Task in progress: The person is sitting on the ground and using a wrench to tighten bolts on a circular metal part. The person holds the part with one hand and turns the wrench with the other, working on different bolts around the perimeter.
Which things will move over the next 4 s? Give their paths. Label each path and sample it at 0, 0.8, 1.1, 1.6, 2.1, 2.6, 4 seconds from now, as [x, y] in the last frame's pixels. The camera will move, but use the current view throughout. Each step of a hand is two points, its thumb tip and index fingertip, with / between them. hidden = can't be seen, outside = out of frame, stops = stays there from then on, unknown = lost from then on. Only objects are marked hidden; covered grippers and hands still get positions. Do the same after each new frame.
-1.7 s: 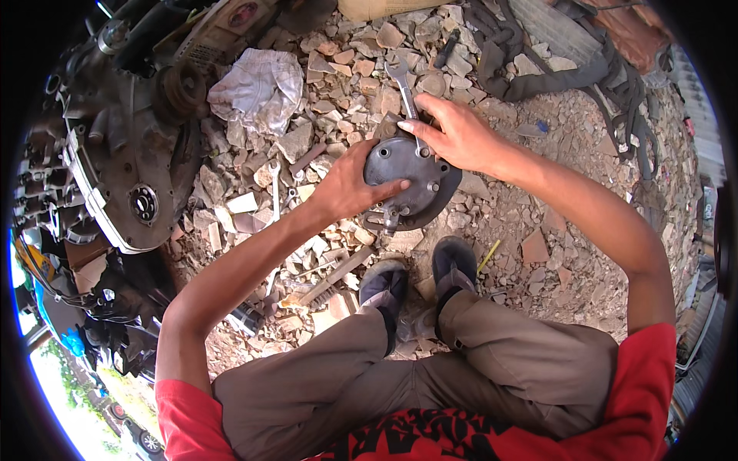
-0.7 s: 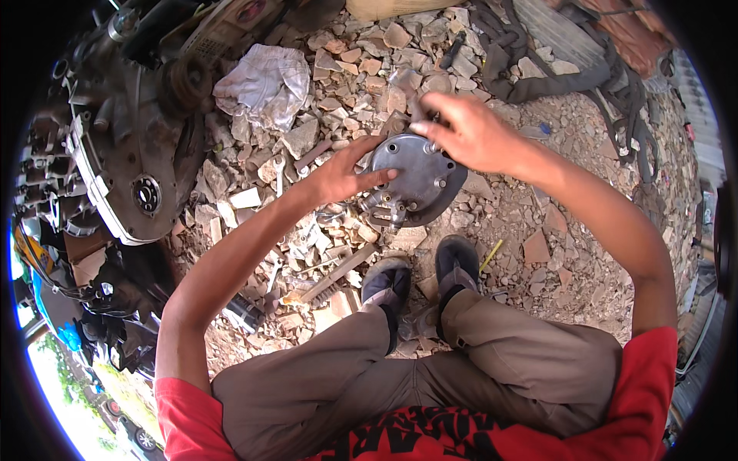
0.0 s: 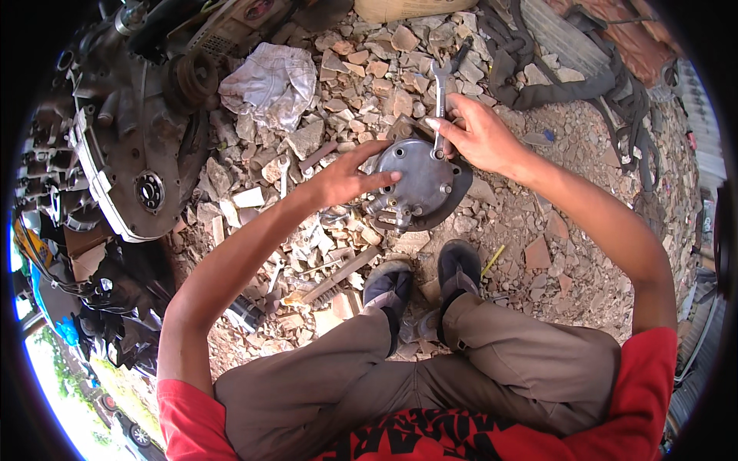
silver combination wrench: [441, 109] [425, 200] [451, 199] [480, 161] [495, 116] [470, 104] [414, 110]
left hand: [401, 179]/[383, 142] [379, 158]/[389, 146] [379, 159]/[386, 146] [385, 168]/[385, 143] [386, 169]/[383, 144] [386, 168]/[380, 145] [387, 89]/[381, 76]
right hand: [432, 122]/[438, 121] [440, 192]/[430, 183] [463, 189]/[447, 186] [474, 182]/[461, 178] [496, 130]/[493, 116] [465, 119]/[461, 116] [410, 134]/[429, 128]

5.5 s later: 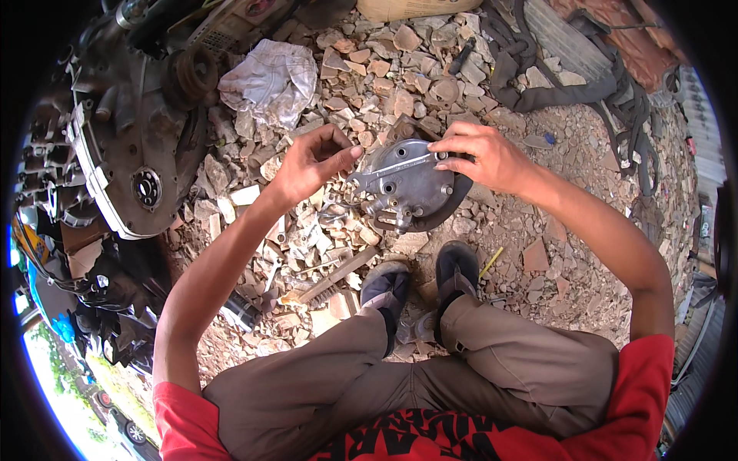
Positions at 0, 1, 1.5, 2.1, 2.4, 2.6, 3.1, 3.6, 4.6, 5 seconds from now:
silver combination wrench: [399, 167] [435, 197] [402, 170] [467, 194] [461, 196] [454, 200] [474, 137] [462, 193] [460, 198] [434, 202]
left hand: [362, 148]/[343, 168] [405, 257]/[420, 229] [405, 218]/[408, 207] [402, 185]/[410, 144] stops
right hand: [443, 168]/[435, 149] [433, 172]/[453, 151] [452, 164]/[434, 143] [441, 168]/[438, 163] [436, 166]/[435, 156] [434, 167]/[437, 155] [460, 147]/[436, 126] [441, 175]/[437, 158] [450, 183]/[441, 168] [442, 169]/[428, 181]

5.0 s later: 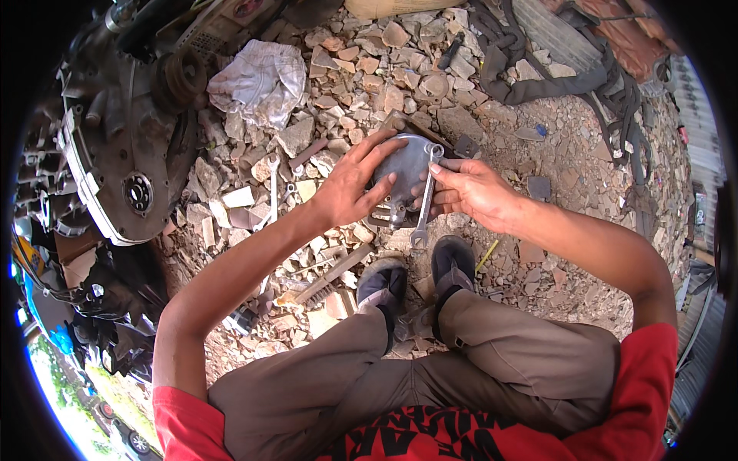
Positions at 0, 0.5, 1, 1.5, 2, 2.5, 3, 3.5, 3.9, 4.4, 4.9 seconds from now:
silver combination wrench: [428, 196] [442, 194] [461, 116] [441, 208] [438, 194] [463, 100] [450, 194] [437, 195] [471, 163] [477, 114] [465, 168]
right hand: [434, 163]/[421, 176] [434, 160]/[432, 178] [448, 138]/[448, 124] [435, 173]/[432, 188] [433, 156]/[429, 175] [448, 109]/[453, 100] [442, 167]/[438, 185] [433, 166]/[427, 187] [453, 154]/[461, 165] [469, 123]/[468, 108] [454, 162]/[454, 177]

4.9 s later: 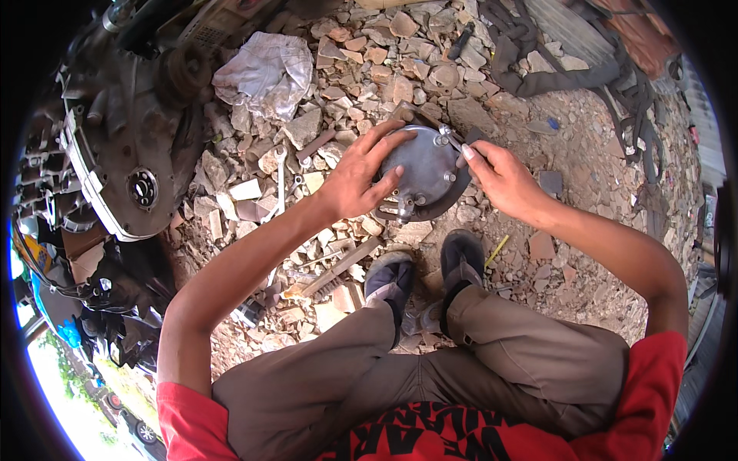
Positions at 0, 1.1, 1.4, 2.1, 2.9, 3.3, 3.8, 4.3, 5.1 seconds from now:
silver combination wrench: [474, 161] [483, 129] [460, 97] [436, 189] [461, 182] [438, 189] [428, 187] [460, 172] [441, 125]
right hand: [462, 155]/[463, 170] [472, 138]/[481, 129] [460, 110]/[464, 107] [434, 172]/[425, 190] [455, 169]/[453, 191] [440, 172]/[428, 189] [432, 172]/[415, 184] [460, 167]/[463, 181] [428, 141]/[443, 138]

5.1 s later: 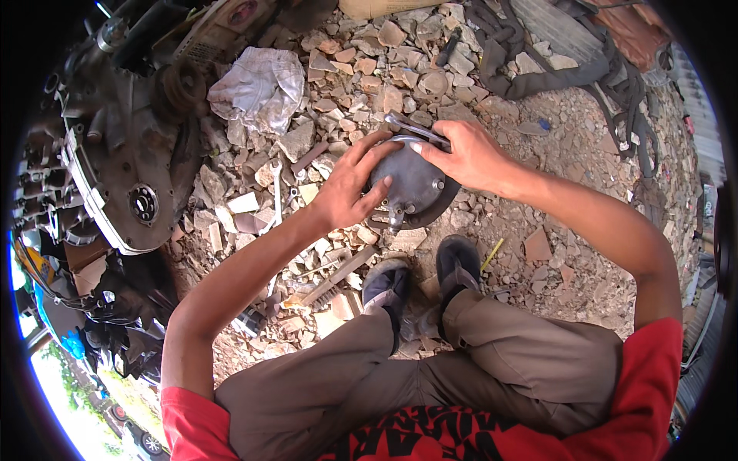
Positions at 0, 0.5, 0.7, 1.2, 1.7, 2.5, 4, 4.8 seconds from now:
silver combination wrench: [429, 134] [424, 144] [423, 144] [418, 143] [412, 144] [418, 143] [432, 140] [421, 141]
right hand: [417, 150]/[432, 146] [424, 153]/[439, 141] [421, 152]/[433, 138] [427, 160]/[434, 136] [419, 157]/[428, 134] [425, 156]/[434, 141] [432, 158]/[445, 137] [423, 156]/[438, 138]

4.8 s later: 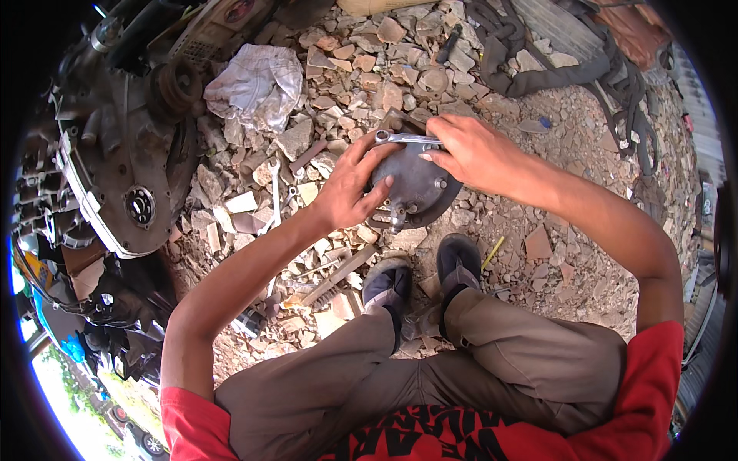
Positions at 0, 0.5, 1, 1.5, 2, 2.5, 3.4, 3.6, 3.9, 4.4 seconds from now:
silver combination wrench: [423, 139] [421, 144] [421, 145] [421, 145] [430, 155] [428, 156] [434, 157] [429, 155] [426, 146] [429, 156]
left hand: [389, 180]/[397, 142] [390, 180]/[382, 122] [389, 182]/[384, 126] stops
right hand: [425, 155]/[440, 136] [429, 157]/[435, 138] [427, 162]/[434, 137] [427, 158]/[436, 137] [436, 160]/[438, 133] stops

